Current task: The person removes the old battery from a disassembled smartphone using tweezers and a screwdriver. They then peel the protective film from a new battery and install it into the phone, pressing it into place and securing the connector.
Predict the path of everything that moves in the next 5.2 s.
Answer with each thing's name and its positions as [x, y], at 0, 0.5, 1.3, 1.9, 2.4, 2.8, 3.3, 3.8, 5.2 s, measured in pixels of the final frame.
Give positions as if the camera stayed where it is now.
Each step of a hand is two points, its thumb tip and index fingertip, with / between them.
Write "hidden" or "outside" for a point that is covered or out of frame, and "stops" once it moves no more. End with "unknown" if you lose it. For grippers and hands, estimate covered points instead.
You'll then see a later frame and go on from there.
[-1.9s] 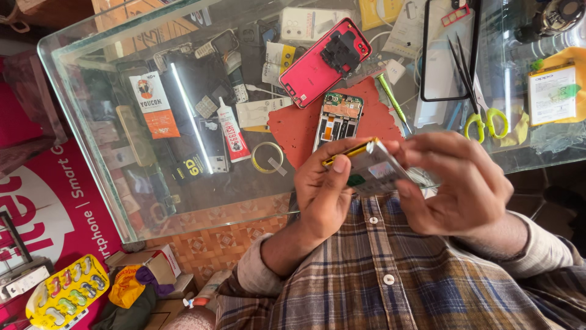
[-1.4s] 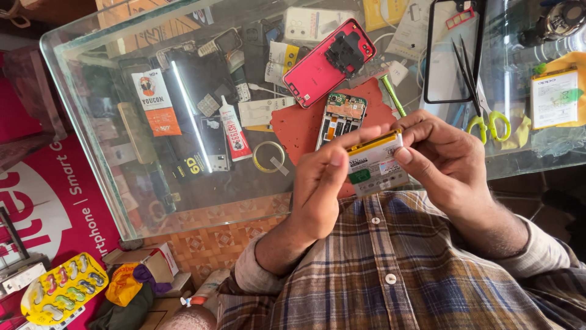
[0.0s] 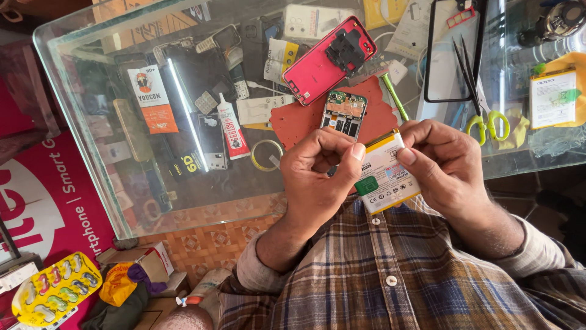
white MK Plus battery with yellow edges: [385, 173] [375, 158] [417, 154] [438, 160] [441, 157] [435, 154] [437, 147] [457, 147] [433, 144]
left hand: [358, 148]/[353, 152] [352, 137]/[346, 140] [381, 179]/[380, 144] [364, 155]/[371, 147] [423, 195]/[414, 163] [430, 201]/[451, 183] [428, 200]/[453, 183] [442, 196]/[443, 181] [415, 185]/[408, 180]
right hand: [404, 152]/[403, 152] [401, 149]/[390, 136] [416, 134]/[398, 145] [441, 146]/[417, 174] [456, 137]/[419, 158] [451, 154]/[412, 158] [452, 137]/[415, 150] [481, 117]/[431, 142] [447, 126]/[422, 139]

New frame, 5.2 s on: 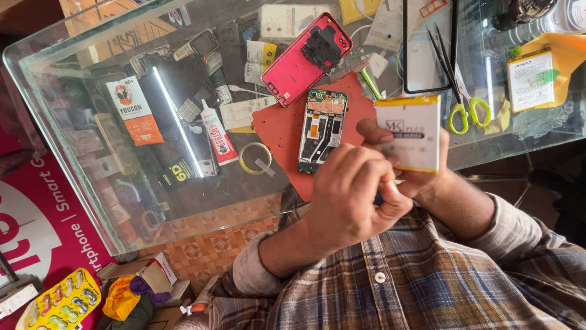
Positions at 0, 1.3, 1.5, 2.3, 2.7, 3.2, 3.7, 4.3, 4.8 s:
white MK Plus battery with yellow edges: [408, 135] [402, 128] [393, 133] [386, 122] [369, 136] [366, 139] [388, 140] [426, 176] [456, 214]
left hand: [390, 180]/[381, 175] [382, 190]/[366, 157] [388, 185]/[393, 163] [331, 153]/[328, 141] [348, 159]/[336, 125] [343, 168]/[321, 129] [366, 163]/[351, 129] [416, 184]/[413, 176] [450, 212]/[452, 204]
right hand: [420, 116]/[398, 131] [403, 117]/[379, 128] [393, 118]/[372, 133] [399, 112]/[380, 104] [383, 119]/[360, 105] [410, 132]/[361, 120] [398, 148]/[382, 128] [436, 176]/[425, 169] [473, 214]/[468, 217]

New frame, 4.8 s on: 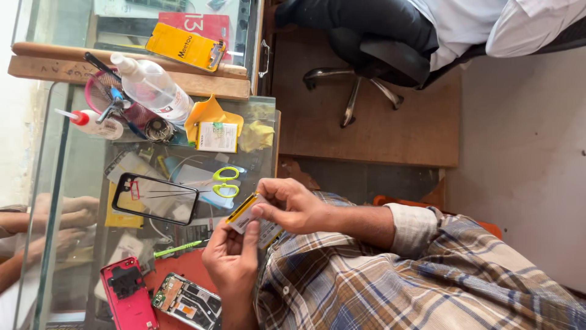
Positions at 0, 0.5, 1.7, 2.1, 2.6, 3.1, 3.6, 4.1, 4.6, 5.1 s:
white MK Plus battery with yellow edges: [255, 221] [288, 188] [275, 146] [258, 182] [222, 214] [200, 215] [202, 228] [197, 241] [198, 251] [200, 250]
opened smartphone body: [190, 303] [190, 303] [190, 303] [205, 258] [210, 264] [198, 235] [209, 218] [214, 226] [219, 234] [227, 232]
left hand: [253, 224]/[247, 220] [290, 190]/[277, 202] [267, 149]/[265, 155] [206, 228]/[163, 263] [209, 250]/[177, 277] [193, 257]/[152, 241] [206, 241]/[163, 233] [189, 243]/[169, 234] [180, 248]/[171, 242] [193, 248]/[174, 248]
right hand: [254, 211]/[262, 211] [301, 168]/[282, 172] [280, 135]/[269, 137] [260, 179]/[242, 177] [231, 225]/[207, 209] [207, 207]/[195, 194] [213, 210]/[209, 201] [200, 221]/[199, 213] [198, 211]/[190, 211] [203, 223]/[195, 212]

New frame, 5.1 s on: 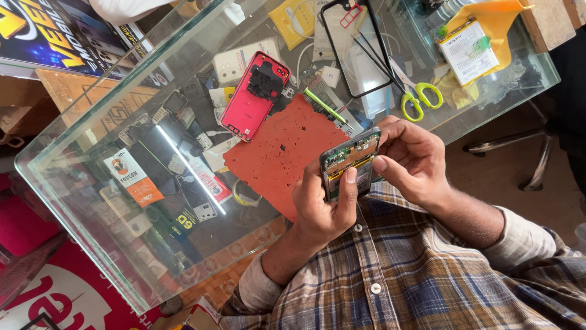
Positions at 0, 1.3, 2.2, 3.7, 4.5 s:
opened smartphone body: [350, 167] [338, 168] [308, 179] [329, 180] [309, 172]
left hand: [351, 173]/[337, 154] [330, 163]/[329, 144] [289, 177]/[283, 149] [334, 166]/[316, 156] [299, 153]/[288, 147]
right hand: [375, 160]/[376, 143] [386, 158]/[370, 134] [338, 196]/[338, 183] [352, 181]/[357, 182] [390, 101]/[399, 99]

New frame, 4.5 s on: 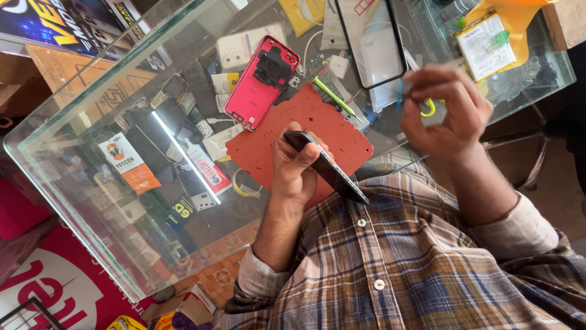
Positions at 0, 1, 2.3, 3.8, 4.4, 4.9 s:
opened smartphone body: [328, 168] [336, 171] [338, 167] [318, 154] stops
black tweezers: hidden [401, 136] [404, 133] [370, 133] [374, 131] [376, 131]
left hand: [314, 147]/[301, 139] [331, 151]/[313, 145] [332, 145]/[318, 140] [310, 134]/[299, 129] stops
right hand: [412, 97]/[422, 95] [373, 154]/[379, 145] [370, 150]/[376, 143] [344, 141]/[351, 137] stops

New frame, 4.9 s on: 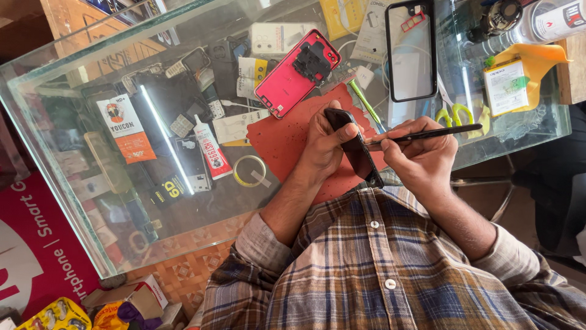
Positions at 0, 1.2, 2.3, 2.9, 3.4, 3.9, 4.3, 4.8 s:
black tweezers: [425, 135] [423, 131] [424, 128] [424, 128] [423, 128] [459, 90] [463, 98] [463, 98]
left hand: [353, 128]/[339, 120] [352, 127]/[338, 118] [352, 123]/[340, 119] [351, 125]/[337, 115] [351, 125]/[337, 118] [306, 119]/[346, 95] [329, 122]/[360, 85] [362, 149]/[369, 92]
right hand: [386, 141]/[395, 136] [386, 139]/[393, 135] [385, 136]/[394, 131] [387, 136]/[394, 132] [386, 137]/[392, 131] [440, 117]/[449, 108] [405, 144]/[406, 133] [372, 158]/[370, 149]

